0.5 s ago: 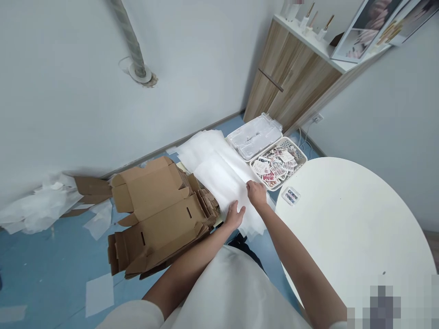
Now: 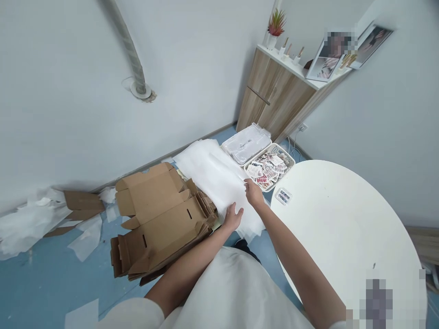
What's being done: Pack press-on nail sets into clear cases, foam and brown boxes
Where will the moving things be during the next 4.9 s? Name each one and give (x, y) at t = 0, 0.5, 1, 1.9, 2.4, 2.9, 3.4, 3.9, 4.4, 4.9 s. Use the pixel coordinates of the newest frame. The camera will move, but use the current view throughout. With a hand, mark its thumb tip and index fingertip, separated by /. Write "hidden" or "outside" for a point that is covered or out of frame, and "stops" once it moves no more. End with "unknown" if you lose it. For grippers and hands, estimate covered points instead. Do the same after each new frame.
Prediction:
white foam sheet: (218, 181) (217, 180) (229, 189) (315, 247) (313, 245) (316, 247) (318, 247) (319, 246) (321, 246) (325, 247)
left hand: (242, 209)/(236, 203) (241, 209)/(234, 202) (256, 217)/(245, 205) (305, 250)/(300, 230) (303, 250)/(302, 233) (301, 250)/(305, 235) (300, 266)/(307, 251) (300, 264)/(308, 250) (301, 264)/(307, 249) (279, 205)/(276, 194)
right hand: (247, 187)/(244, 182) (252, 194)/(245, 187) (283, 216)/(279, 207) (345, 280)/(349, 267) (333, 277)/(340, 264) (334, 280)/(341, 269) (321, 280)/(329, 270) (321, 279)/(328, 268) (323, 277)/(330, 268) (299, 222)/(300, 213)

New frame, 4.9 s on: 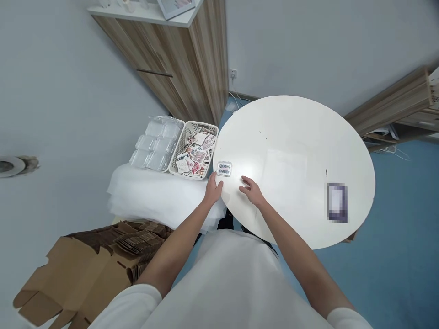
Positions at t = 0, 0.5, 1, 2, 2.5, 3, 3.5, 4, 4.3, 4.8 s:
clear case with press-on nails: (224, 169) (224, 169) (250, 181) (285, 212) (285, 211) (285, 211) (285, 211) (285, 210) (285, 211) (285, 216)
right hand: (241, 188)/(243, 176) (229, 180)/(231, 168) (257, 194)/(258, 182) (292, 224)/(286, 213) (284, 234)/(282, 227) (286, 227)/(283, 226) (295, 218)/(292, 221) (294, 218)/(287, 214) (285, 223)/(285, 217) (283, 226)/(285, 220)

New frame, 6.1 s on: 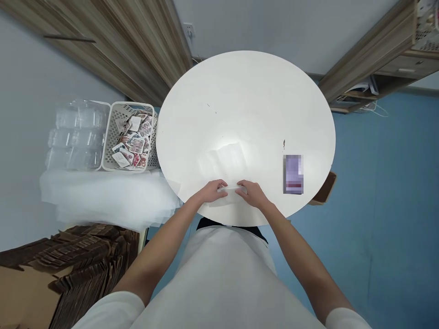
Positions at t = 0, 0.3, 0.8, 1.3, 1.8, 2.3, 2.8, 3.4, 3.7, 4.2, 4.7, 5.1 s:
white foam sheet: (226, 171) (227, 171) (227, 171) (230, 173) (232, 183) (232, 183) (231, 188) (230, 184) stops
left hand: (228, 193)/(228, 188) (227, 192)/(226, 189) (226, 192)/(227, 182) (225, 203)/(232, 187) (221, 212)/(232, 196) (222, 213)/(230, 197) (222, 214)/(229, 201) (216, 194)/(219, 193) (213, 189)/(212, 193) (211, 187)/(209, 190) (226, 200)/(229, 189) (230, 207)/(237, 193)
right hand: (238, 190)/(237, 186) (241, 186)/(240, 187) (241, 186)/(241, 181) (238, 205)/(234, 190) (235, 214)/(234, 200) (234, 215)/(234, 202) (233, 217)/(235, 206) (238, 197)/(239, 201) (240, 189)/(239, 192) (246, 185)/(246, 180) (250, 195)/(261, 185) (245, 192)/(249, 185)

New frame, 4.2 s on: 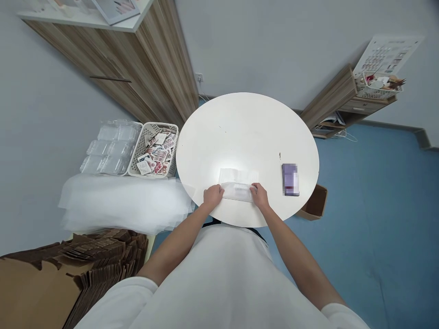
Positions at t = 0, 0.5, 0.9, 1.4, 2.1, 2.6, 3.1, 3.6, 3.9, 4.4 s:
left hand: (222, 191)/(220, 195) (236, 201)/(239, 191) (239, 208)/(245, 195) (241, 212)/(246, 196) (249, 214)/(252, 198) (247, 213)/(251, 201) (244, 215)/(250, 202) (242, 214)/(245, 201) (226, 200)/(217, 192) (226, 198)/(222, 197)
right hand: (252, 188)/(251, 185) (256, 197)/(264, 189) (252, 194)/(254, 189) (254, 193)/(254, 194) (254, 194)/(255, 195) (251, 196)/(247, 194) (252, 198)/(250, 193) (249, 201)/(249, 189) (247, 202)/(246, 189) (244, 202)/(242, 190)

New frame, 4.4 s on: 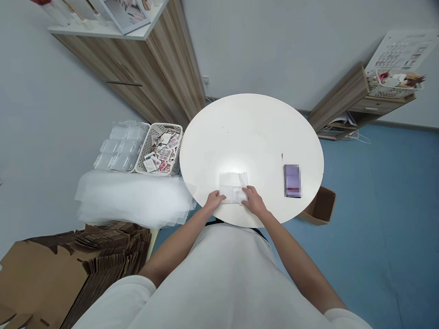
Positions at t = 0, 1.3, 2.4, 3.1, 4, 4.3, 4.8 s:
left hand: (226, 197)/(223, 196) (237, 192)/(240, 199) (237, 213)/(239, 192) (232, 193)/(233, 190) (232, 192)/(234, 187) (233, 194)/(233, 187) (224, 193)/(221, 185)
right hand: (244, 202)/(242, 189) (238, 197)/(239, 189) (240, 208)/(236, 196) (241, 189)/(238, 184) (244, 197)/(243, 189) (244, 201)/(245, 189) (234, 198)/(235, 185)

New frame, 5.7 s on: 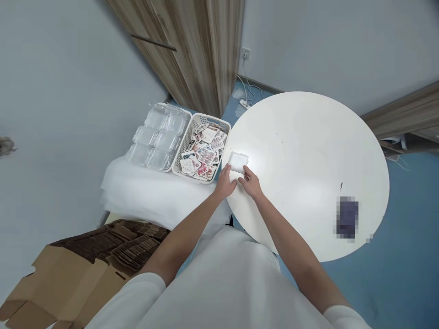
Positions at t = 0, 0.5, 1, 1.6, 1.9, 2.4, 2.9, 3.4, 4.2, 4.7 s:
flat brown cardboard box blank: (65, 292) (65, 292) (65, 292) (65, 292) (65, 292) (89, 290) (84, 297) (77, 305) (80, 312) (98, 308)
left hand: (235, 180)/(232, 165) (236, 182)/(231, 165) (236, 202)/(235, 191) (185, 289)/(181, 273) outside/(104, 328) outside outside outside outside outside
right hand: (241, 178)/(244, 165) (241, 180)/(247, 166) (256, 201)/(257, 189) (209, 252)/(204, 238) (148, 285)/(141, 270) (130, 273)/(123, 262) (112, 282)/(117, 271) outside (104, 319)/(110, 287) (128, 313)/(129, 284)

